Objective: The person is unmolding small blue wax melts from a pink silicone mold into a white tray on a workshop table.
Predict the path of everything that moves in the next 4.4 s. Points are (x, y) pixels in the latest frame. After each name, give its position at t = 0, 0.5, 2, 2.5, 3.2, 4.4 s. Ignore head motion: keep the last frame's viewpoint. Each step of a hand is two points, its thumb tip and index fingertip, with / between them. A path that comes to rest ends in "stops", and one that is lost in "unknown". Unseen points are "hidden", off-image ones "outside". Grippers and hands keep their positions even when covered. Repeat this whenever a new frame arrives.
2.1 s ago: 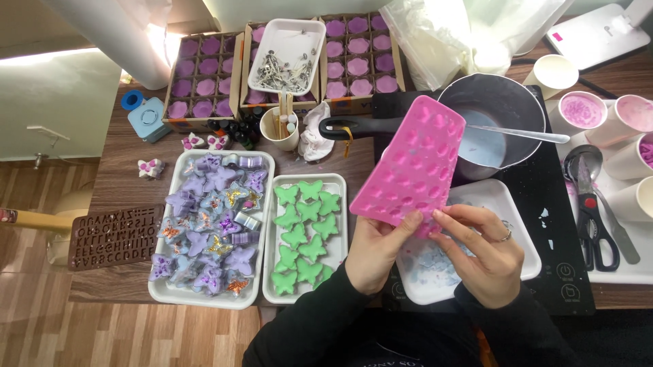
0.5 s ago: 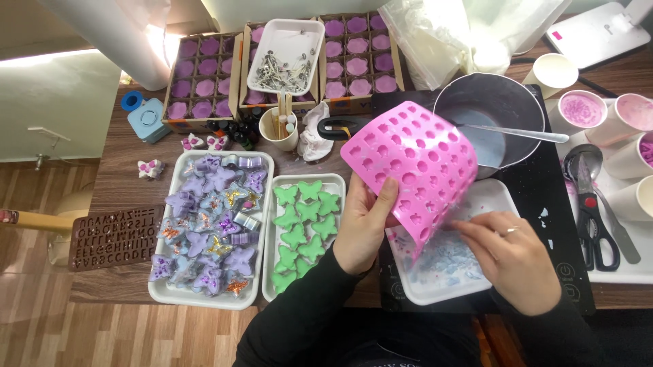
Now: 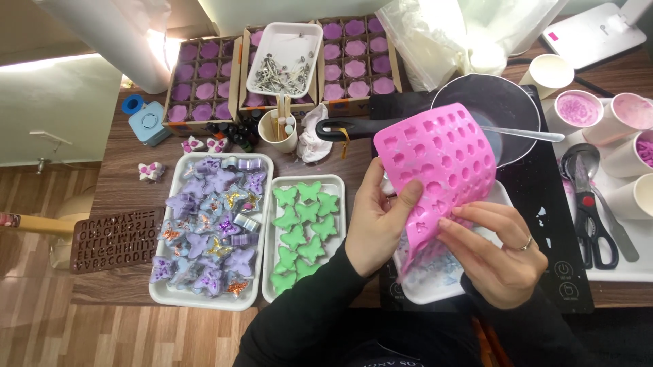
pink silicone mold: (437, 173) (439, 164) (462, 175) (493, 174) (492, 175) (487, 172)
left hand: (418, 185)/(413, 158) (419, 184)/(410, 152) (426, 214)/(420, 167) (426, 202)/(421, 167) (443, 215)/(438, 182) (441, 219)/(442, 180)
right hand: (435, 237)/(442, 220) (436, 232)/(445, 221) (481, 213)/(531, 150) (487, 212)/(490, 189) (477, 197)/(488, 180) (487, 199)/(492, 187)

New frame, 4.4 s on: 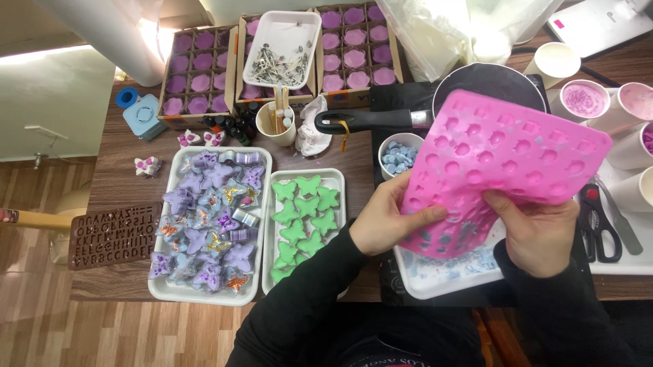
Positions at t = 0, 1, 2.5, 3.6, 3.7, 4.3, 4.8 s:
pink silicone mold: (490, 168) (505, 169) (512, 180) (508, 169) (502, 173) (492, 182) (492, 170)
left hand: (442, 216)/(444, 176) (438, 212)/(432, 176) (437, 207)/(436, 183) (438, 205)/(426, 165) (441, 205)/(443, 173) (448, 203)/(459, 190) (453, 240)/(458, 206)
right hand: (489, 196)/(495, 184) (496, 193)/(504, 180) (514, 185)/(521, 169) (536, 191)/(529, 180) (529, 197)/(520, 181) (507, 200)/(504, 180) (524, 184)/(514, 170)

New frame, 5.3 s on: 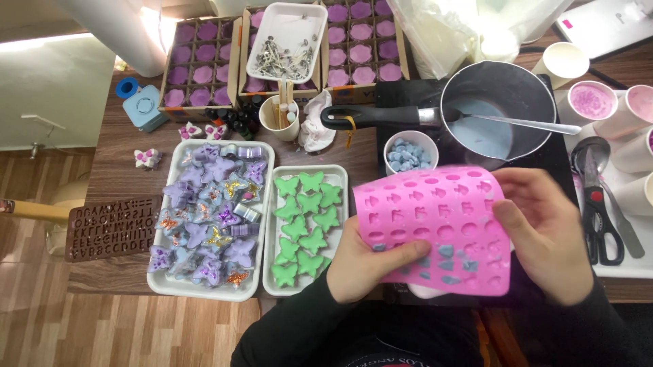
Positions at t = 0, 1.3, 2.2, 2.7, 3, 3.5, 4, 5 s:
pink silicone mold: (439, 219) (419, 188) (412, 182) (409, 181) (409, 183) (409, 182) (408, 188) (409, 193)
left hand: (423, 249)/(427, 223) (432, 220)/(432, 201) (411, 210)/(413, 196) (400, 205)/(403, 186) (401, 207)/(405, 186) (395, 206)/(396, 185) (395, 219)/(397, 200) (405, 228)/(408, 212)
right hand: (496, 204)/(496, 179) (456, 215)/(462, 203) (469, 239)/(468, 224) (472, 238)/(465, 227) (451, 237)/(457, 215) (448, 249)/(452, 237) (471, 244)/(470, 228) (456, 233)/(452, 204)

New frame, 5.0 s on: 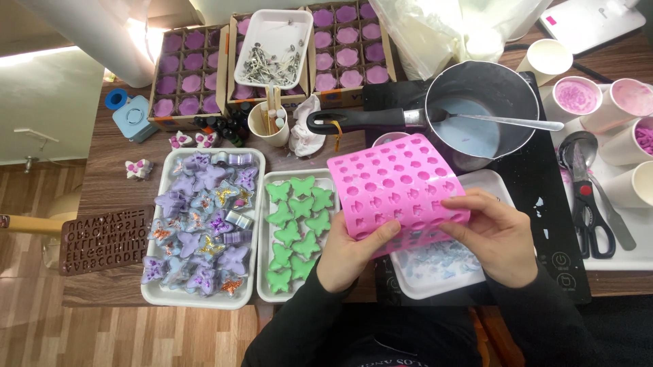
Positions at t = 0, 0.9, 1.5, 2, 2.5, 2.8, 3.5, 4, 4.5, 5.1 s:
pink silicone mold: (398, 192) (398, 189) (401, 196) (403, 205) (407, 210) (408, 203) (413, 190) (447, 169) (457, 164) (482, 173)
left hand: (394, 227)/(398, 211) (397, 224)/(398, 208) (402, 231)/(403, 214) (403, 239)/(408, 220) (394, 229)/(396, 215) (396, 236)/(399, 217) (419, 227)/(416, 203) (430, 211)/(428, 192) (427, 203)/(432, 190) (436, 207)/(443, 187)
right hand: (446, 230)/(441, 202) (471, 221)/(461, 203) (456, 217)/(468, 176) (461, 217)/(458, 201) (475, 222)/(470, 206) (476, 219)/(473, 207) (461, 221)/(444, 197) (476, 212)/(462, 194) (476, 193)/(468, 176) (476, 187)/(469, 166)

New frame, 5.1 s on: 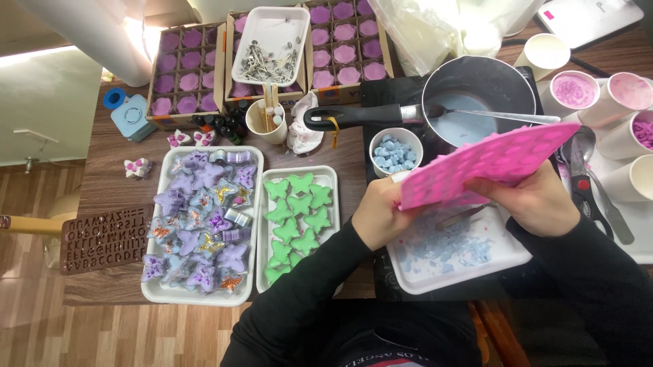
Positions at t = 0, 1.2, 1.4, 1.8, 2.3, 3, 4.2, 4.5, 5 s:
pink silicone mold: (477, 171) (466, 169) (466, 167) (473, 183) (474, 187) (482, 198) (493, 172) (499, 162) (461, 177)
left hand: (432, 206)/(438, 186) (437, 196)/(438, 175) (435, 200)/(432, 161) (449, 207)/(439, 163) (454, 211)/(450, 186) (442, 211)/(444, 200) (427, 211)/(413, 200) (453, 213)/(389, 157) (436, 217)/(438, 185)
right hand: (472, 185)/(465, 165) (478, 190)/(468, 170) (485, 194)/(475, 180) (498, 203)/(483, 152) (501, 188)/(486, 161) (494, 206)/(478, 193) (533, 189)/(511, 176) (523, 197)/(509, 169) (493, 184)/(476, 172)

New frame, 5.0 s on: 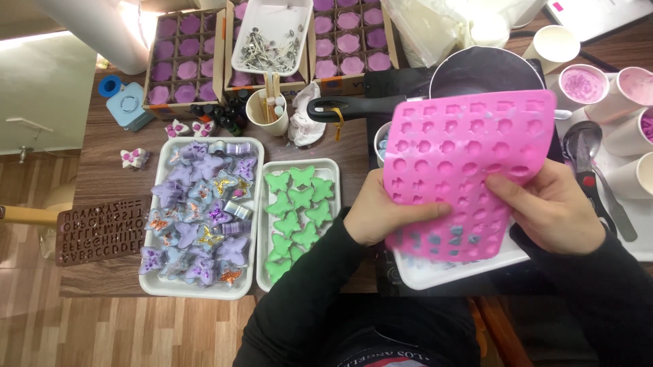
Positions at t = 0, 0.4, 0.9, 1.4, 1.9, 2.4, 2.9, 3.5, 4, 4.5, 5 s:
pink silicone mold: (467, 173) (464, 155) (471, 159) (449, 148) (455, 168) (436, 187) (414, 178) (404, 177) (409, 174) (409, 187) (411, 183)
small blue wax melt: hidden hidden hidden hidden hidden (453, 227) (440, 216) (436, 213) (477, 218) (484, 220) (466, 220)
left hand: (441, 214)/(444, 182) (434, 199)/(441, 181) (420, 194)/(434, 159) (425, 189)/(425, 163) (423, 206)/(416, 155) (431, 233)/(416, 178) (421, 220)/(401, 177) (419, 215)/(398, 169) (424, 219)/(395, 178) (428, 250)/(396, 198) (410, 235)/(389, 204)
right hand: (499, 181)/(482, 168) (475, 191)/(465, 171) (464, 184)/(453, 167) (482, 189)/(469, 163) (499, 160)/(483, 128) (476, 204)/(466, 165) (455, 220)/(460, 193) (436, 220)/(437, 196) (470, 226)/(477, 208) (483, 230)/(487, 212) (461, 223)/(477, 215)

